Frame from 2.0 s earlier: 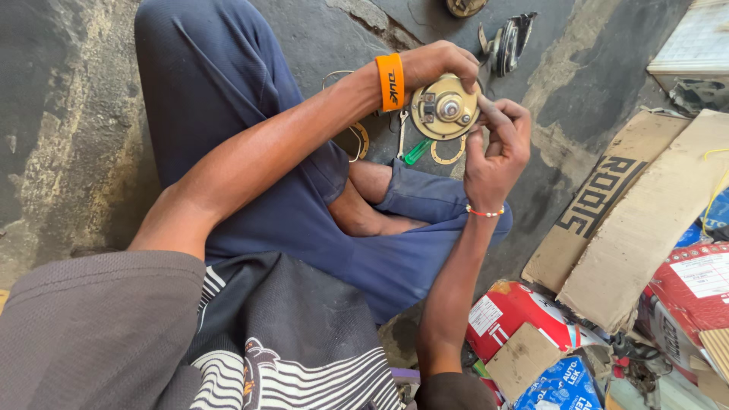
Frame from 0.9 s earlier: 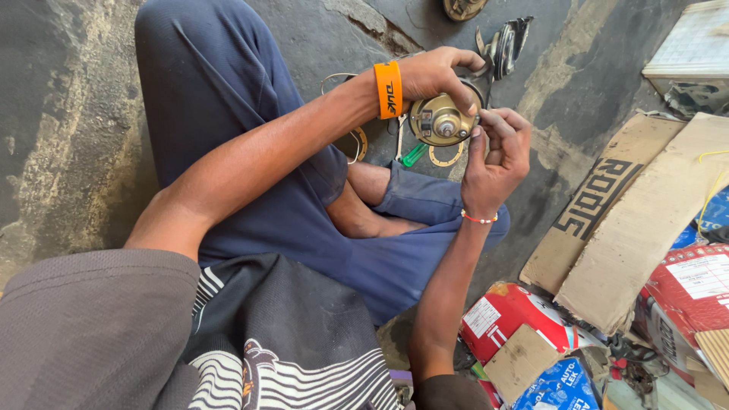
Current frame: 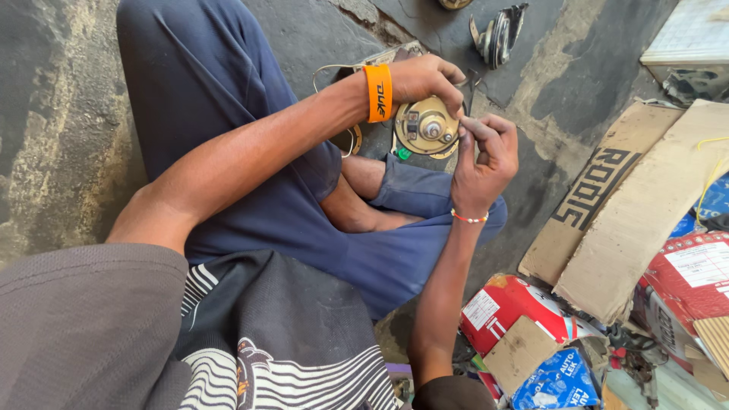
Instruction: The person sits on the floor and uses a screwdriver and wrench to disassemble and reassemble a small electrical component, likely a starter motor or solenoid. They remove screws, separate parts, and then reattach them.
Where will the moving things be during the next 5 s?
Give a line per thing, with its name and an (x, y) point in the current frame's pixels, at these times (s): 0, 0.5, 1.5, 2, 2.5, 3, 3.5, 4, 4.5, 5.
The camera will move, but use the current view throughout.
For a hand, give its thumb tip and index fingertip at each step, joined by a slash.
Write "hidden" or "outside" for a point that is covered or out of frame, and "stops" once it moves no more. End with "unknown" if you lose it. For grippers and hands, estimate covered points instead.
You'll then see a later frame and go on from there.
round brass-coloured horn with black bracket: (429, 125) (451, 102) (434, 62) (443, 72) (440, 81) (436, 82) (434, 67) (445, 62) (452, 64) (457, 66)
small silver wrench: (394, 137) (394, 137) (460, 130) (470, 111) (464, 108) (459, 106) (455, 104) (462, 106) (484, 111) (469, 111)
left hand: (450, 107)/(458, 86) (466, 66)/(469, 64) (459, 15)/(455, 31) (452, 41)/(465, 62) (466, 52)/(479, 61) (467, 49)/(466, 54) (419, 85)/(444, 53) (440, 89)/(459, 50) (437, 105)/(462, 73) (442, 109)/(468, 78)
right hand: (465, 129)/(465, 118) (479, 114)/(483, 107) (463, 131)/(454, 125) (490, 104)/(488, 98) (484, 110)/(486, 102) (473, 106)/(469, 105) (453, 106)/(446, 109) (458, 108)/(454, 112) (485, 117)/(483, 105) (476, 111)/(470, 103)

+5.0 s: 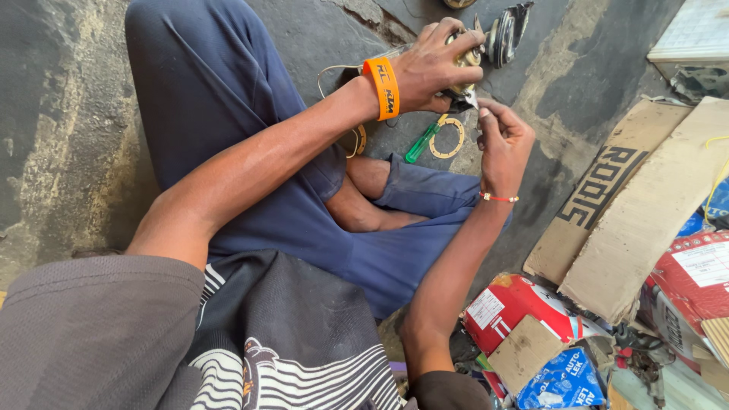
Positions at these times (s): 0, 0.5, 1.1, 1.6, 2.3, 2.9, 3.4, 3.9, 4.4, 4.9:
round brass-coloured horn with black bracket: (465, 63) (467, 63) (466, 53) (467, 53) (468, 67) (473, 74) (475, 69) stops
small silver wrench: (477, 109) (481, 109) (460, 109) (458, 107) (488, 109) (484, 117) (472, 121) (446, 130) (489, 117) (485, 120)
left hand: (448, 106)/(476, 75) (448, 106)/(476, 75) (450, 97)/(476, 64) (449, 96)/(474, 65) (446, 109)/(475, 78) (449, 113)/(479, 85) (447, 107)/(477, 81) (465, 94)/(479, 76) (449, 109)/(480, 85) (449, 110)/(480, 89)
right hand: (483, 109)/(477, 100) (484, 107)/(478, 99) (459, 113)/(455, 100) (453, 112)/(470, 88) (486, 116)/(484, 104) (496, 117)/(487, 111) (477, 118)/(477, 110) (458, 116)/(460, 111) (499, 121)/(495, 114) (494, 123)/(488, 117)

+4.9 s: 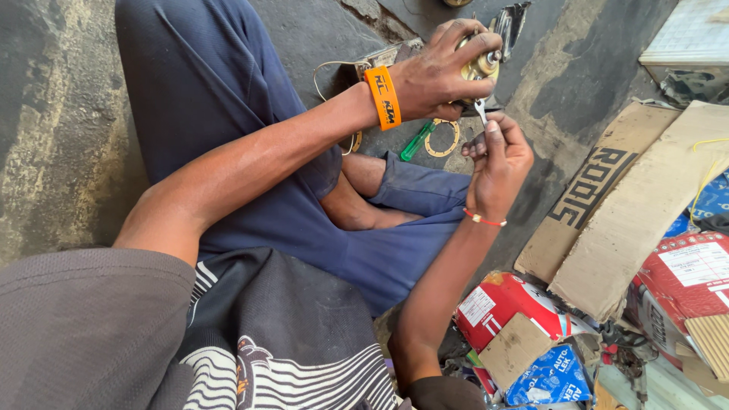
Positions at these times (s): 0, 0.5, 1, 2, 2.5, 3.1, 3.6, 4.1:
round brass-coloured horn with black bracket: (478, 68) (478, 67) (477, 68) (465, 81) (458, 82) (445, 75) (444, 72) (446, 68)
small silver wrench: (484, 120) (471, 120) (489, 122) (484, 118) (496, 101) (493, 79) (493, 78) (498, 70)
left hand: (448, 109)/(480, 89) (459, 109)/(477, 86) (450, 114)/(484, 82) (449, 116)/(471, 99) (455, 103)/(469, 78) (444, 93)/(458, 66) (446, 92)/(458, 65) (448, 87)/(459, 60)
right hand: (494, 123)/(487, 117) (467, 122)/(475, 115) (500, 130)/(492, 119) (476, 120)/(484, 112) (487, 101)/(492, 87) (481, 82)/(484, 69) (482, 79)/(489, 63) (419, 132)/(435, 139)

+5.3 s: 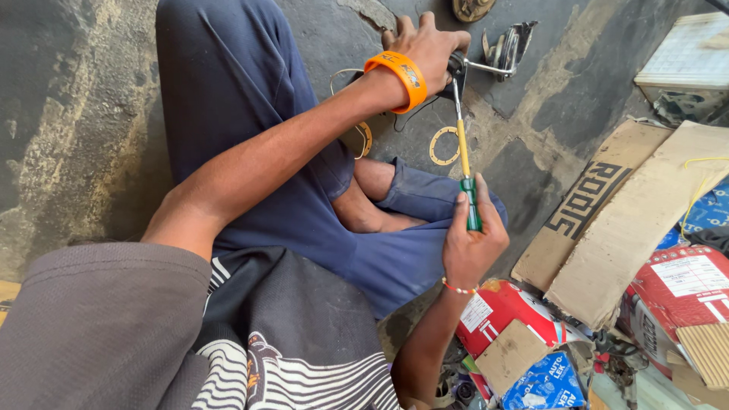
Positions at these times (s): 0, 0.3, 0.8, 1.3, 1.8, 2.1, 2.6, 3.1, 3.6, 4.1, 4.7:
round brass-coloured horn with black bracket: (452, 64) (451, 63) (453, 63) (453, 65) (450, 68) (450, 69) (446, 67) (448, 66) (447, 69) (449, 65) (452, 79)
screwdriver with green handle and yellow shaft: (464, 156) (456, 151) (451, 150) (451, 151) (445, 159) (447, 160) (437, 161) (436, 162) (432, 164) (435, 164) (444, 166)
left hand: (441, 74)/(461, 47) (440, 73)/(460, 45) (443, 75)/(461, 47) (442, 74)/(461, 47) (435, 67)/(464, 51) (432, 65)/(468, 52) (435, 74)/(466, 61) (435, 73)/(469, 60) (434, 77)/(466, 66) (434, 73)/(463, 67) (428, 87)/(476, 74)
right hand: (464, 194)/(482, 175) (452, 190)/(470, 170) (442, 188)/(461, 170) (441, 189)/(461, 172) (446, 193)/(432, 187) (440, 188)/(441, 190) (442, 188)/(421, 189) (443, 188)/(418, 183) (438, 190)/(414, 186) (444, 188)/(415, 182) (439, 189)/(431, 192)

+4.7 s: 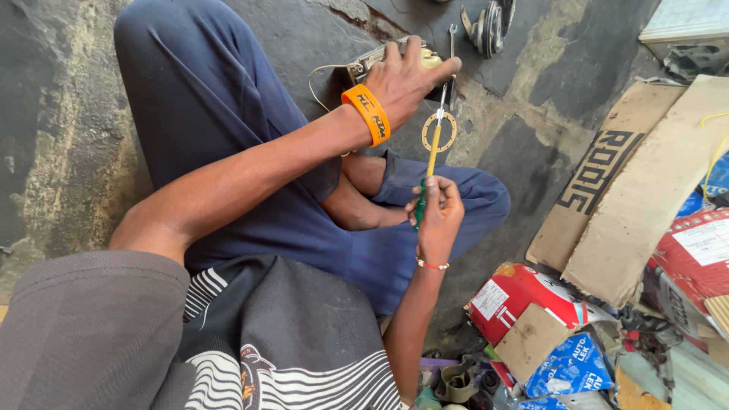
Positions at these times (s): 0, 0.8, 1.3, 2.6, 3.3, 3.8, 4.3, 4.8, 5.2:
round brass-coloured horn with black bracket: (432, 67) (432, 66) (457, 70) (458, 57) (439, 34) (443, 44) stops
screwdriver with green handle and yellow shaft: (433, 156) (440, 156) (514, 150) (422, 120) (408, 112) stops
left hand: (410, 79)/(455, 59) (414, 76)/(451, 60) (437, 86)/(468, 34) (462, 61)/(463, 42) (447, 34)/(431, 26) (456, 46)/(429, 34) (460, 47)/(434, 35) stops
right hand: (433, 179)/(426, 183) (452, 184)/(425, 175) (495, 154)/(489, 156) (409, 122)/(421, 125) (455, 85)/(463, 78) (451, 81)/(452, 76) stops

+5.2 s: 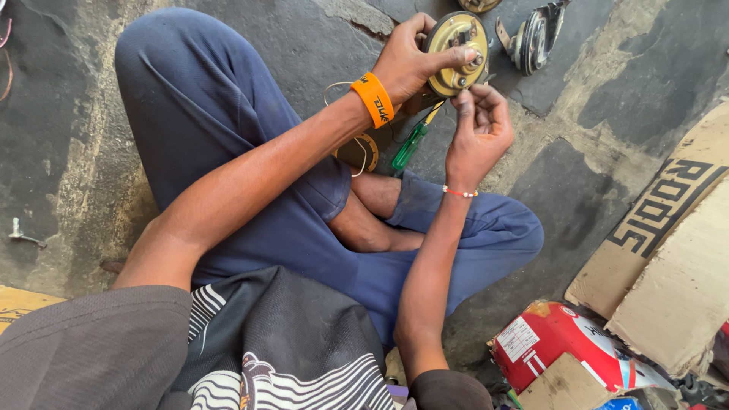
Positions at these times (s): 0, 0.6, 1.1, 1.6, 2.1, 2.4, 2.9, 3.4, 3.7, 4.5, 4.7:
round brass-coloured horn with black bracket: (458, 54) (457, 52) (454, 45) (451, 43) (449, 40) (448, 42) (445, 38) (443, 40) (438, 38) (426, 35) (427, 37)
small silver wrench: (482, 71) (482, 71) (482, 71) (482, 71) (482, 71) (482, 71) (482, 71) (482, 71) (482, 71) (435, 107) (415, 103)
left hand: (469, 56)/(448, 41) (471, 56)/(450, 39) (466, 47)/(446, 35) (462, 43)/(447, 34) (457, 34)/(447, 32) (459, 35)/(449, 28) (453, 30)/(445, 25) (453, 32)/(450, 33) (437, 17)/(438, 18) (424, 22)/(422, 21) (424, 24)/(426, 21)
right hand: (467, 95)/(472, 89) (463, 92)/(467, 87) (465, 95)/(470, 76) (459, 97)/(467, 73) (456, 100)/(463, 77) (451, 103)/(464, 70) (446, 105)/(461, 70) (444, 102)/(462, 65) (499, 98)/(512, 82) (451, 119)/(449, 118) (429, 117)/(427, 117)

